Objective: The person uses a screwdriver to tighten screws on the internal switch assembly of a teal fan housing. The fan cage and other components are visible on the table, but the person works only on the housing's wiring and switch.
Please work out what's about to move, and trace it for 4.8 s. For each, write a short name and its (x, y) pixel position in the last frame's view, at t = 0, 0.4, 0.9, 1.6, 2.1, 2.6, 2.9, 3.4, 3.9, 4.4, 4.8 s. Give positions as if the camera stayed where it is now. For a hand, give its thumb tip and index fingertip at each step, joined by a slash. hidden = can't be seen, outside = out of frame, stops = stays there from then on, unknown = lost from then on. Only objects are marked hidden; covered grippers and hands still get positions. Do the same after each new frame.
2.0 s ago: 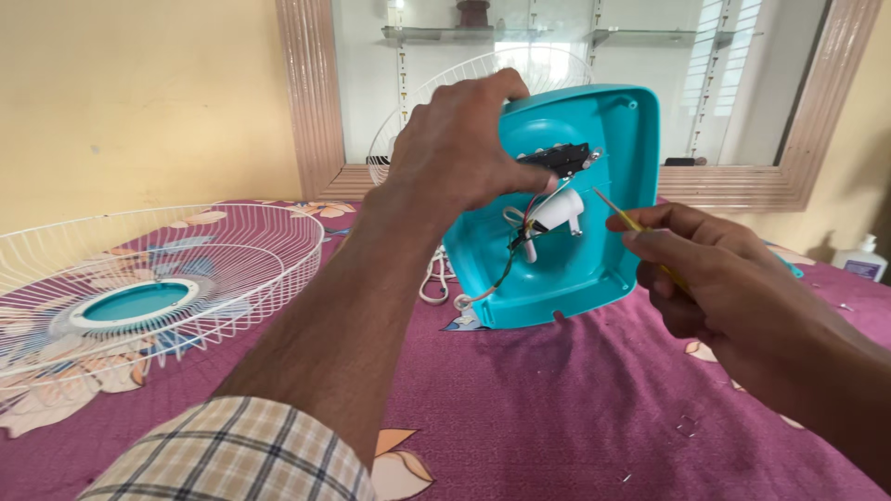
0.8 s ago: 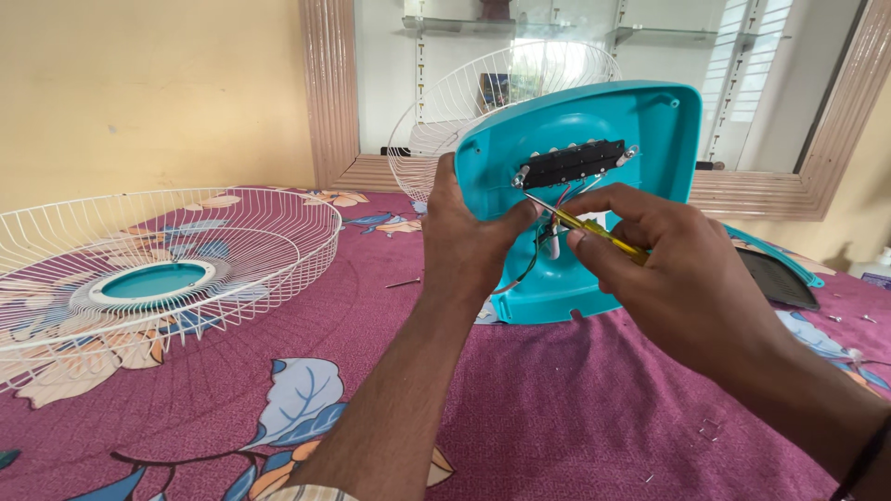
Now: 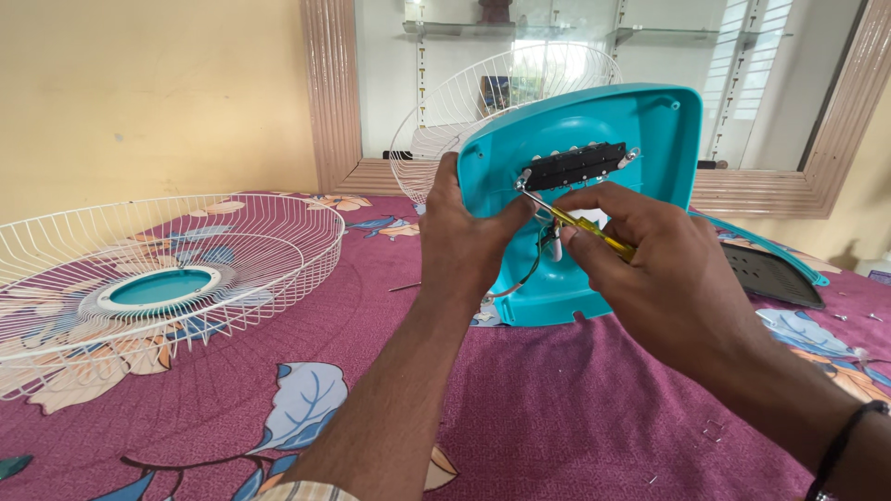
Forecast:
yellow-handled screwdriver: (579, 225) (563, 225) (561, 227) (583, 231) (576, 230) (571, 229) (575, 235) (596, 247) (605, 238) (604, 240) (617, 231)
teal fan base housing: (578, 205) (582, 203) (578, 204) (574, 203) (575, 202) (585, 203) (596, 204) stops
right hand: (568, 237)/(559, 213) (560, 236)/(549, 219) (589, 233)/(588, 231) (572, 247)/(562, 212) (559, 244)/(552, 212) (570, 241)/(562, 222) (575, 218)/(564, 231) (612, 217)/(562, 238) (606, 264)/(588, 225) (612, 266)/(592, 217) (621, 255)/(599, 198)

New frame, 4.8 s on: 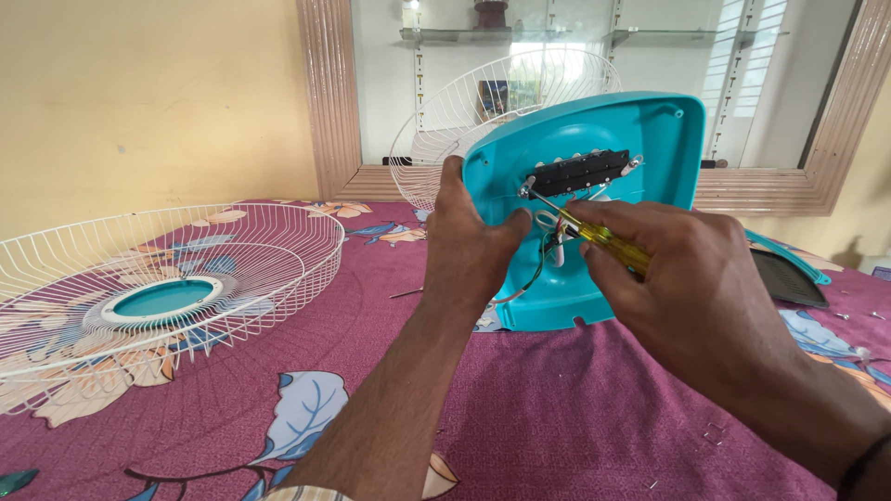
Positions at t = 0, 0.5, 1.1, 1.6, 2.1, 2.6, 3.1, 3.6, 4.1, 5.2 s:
yellow-handled screwdriver: (590, 232) (587, 237) (579, 241) (571, 245) (603, 246) (595, 238) (580, 237) (579, 239) (576, 241) (581, 259)
right hand: (593, 253)/(575, 206) (589, 256)/(568, 211) (571, 255)/(555, 217) (605, 257)/(547, 244) (614, 249)/(586, 234) (591, 254)/(602, 231) (574, 253)/(584, 230) (575, 252)/(583, 230) (569, 248)/(580, 237) (614, 256)/(613, 275)

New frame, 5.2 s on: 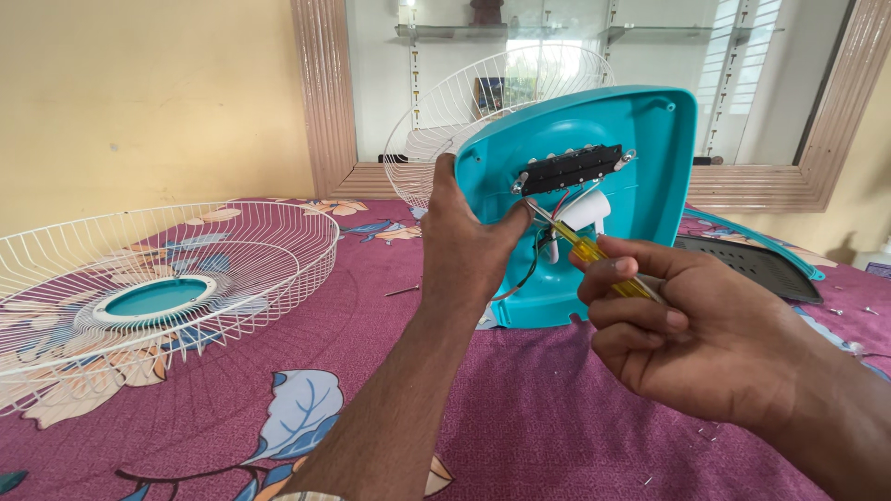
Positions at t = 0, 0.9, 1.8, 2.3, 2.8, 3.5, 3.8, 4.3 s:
yellow-handled screwdriver: (585, 248) (612, 216) (583, 222) (579, 226) (581, 244) (592, 254) (619, 243) (598, 231)
right hand: (617, 244)/(616, 262) (618, 236)/(614, 203) (589, 235)/(577, 206) (582, 240)/(580, 213) (601, 238)/(602, 261) (634, 251)/(626, 270) (644, 232)/(635, 254) (605, 255)/(601, 222)

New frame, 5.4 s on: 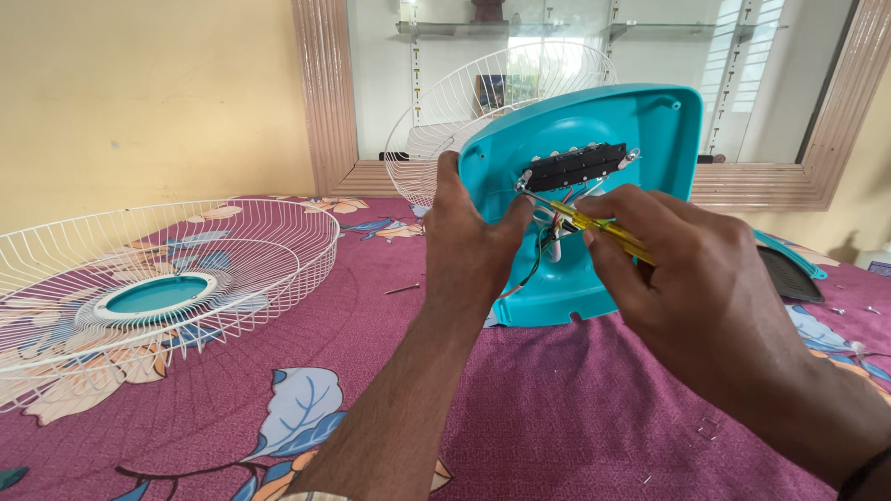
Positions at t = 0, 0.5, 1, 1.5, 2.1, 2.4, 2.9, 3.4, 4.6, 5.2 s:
yellow-handled screwdriver: (589, 224) (583, 231) (577, 243) (594, 246) (617, 208) (598, 222) (594, 225) (597, 224) (583, 243) (655, 217)
left hand: (526, 198)/(483, 161) (525, 201)/(488, 161) (523, 200)/(482, 160) (529, 202)/(485, 164) (547, 198)/(490, 164) (541, 200)/(487, 165) (545, 199)/(489, 166) (546, 197)/(489, 167) (548, 191)/(488, 160) (552, 190)/(504, 160)
right hand: (588, 241)/(586, 209) (587, 240)/(593, 232) (610, 240)/(613, 266) (636, 239)/(624, 263) (627, 234)/(627, 202) (601, 241)/(597, 205) (606, 249)/(602, 216) (601, 246)/(599, 213) (612, 242)/(613, 263) (692, 208)/(672, 232)

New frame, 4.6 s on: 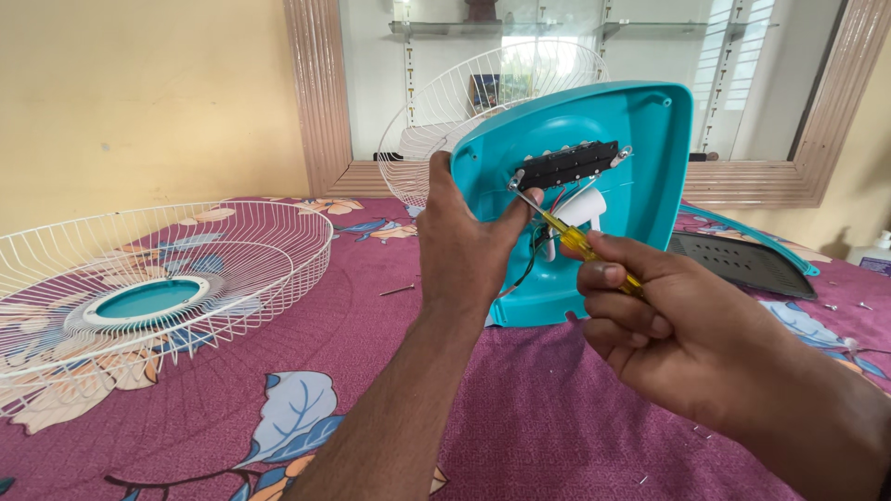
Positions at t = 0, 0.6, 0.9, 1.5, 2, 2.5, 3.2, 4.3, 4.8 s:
yellow-handled screwdriver: (576, 242) (648, 214) (655, 206) (600, 216) (591, 220) (584, 222) (580, 225) (571, 241) (629, 225)
left hand: (540, 189)/(479, 158) (543, 188)/(496, 159) (560, 187)/(499, 160) (559, 177)/(492, 162) (554, 179)/(488, 165) (557, 182)/(490, 167) stops
right hand: (605, 241)/(607, 261) (685, 205)/(666, 230) (659, 229)/(670, 192) (598, 236)/(594, 197) (589, 242)/(591, 204) (588, 243)/(593, 217) (574, 240)/(584, 217) (597, 237)/(605, 260) (654, 212)/(648, 240)

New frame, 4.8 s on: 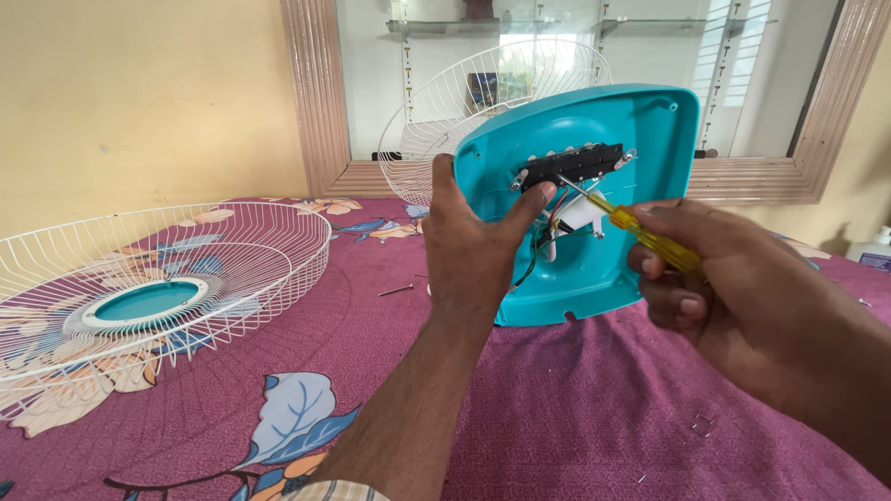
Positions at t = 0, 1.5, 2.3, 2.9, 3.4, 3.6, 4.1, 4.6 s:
yellow-handled screwdriver: (629, 223) (593, 216) (583, 218) (573, 223) (565, 241) (573, 238) (624, 205) (590, 214)
right hand: (655, 209)/(649, 237) (598, 239)/(596, 206) (585, 235)/(589, 212) (592, 222)/(588, 243) (597, 243)/(578, 253) (597, 229)/(576, 245) (632, 220)/(632, 203) (593, 233)/(590, 203)

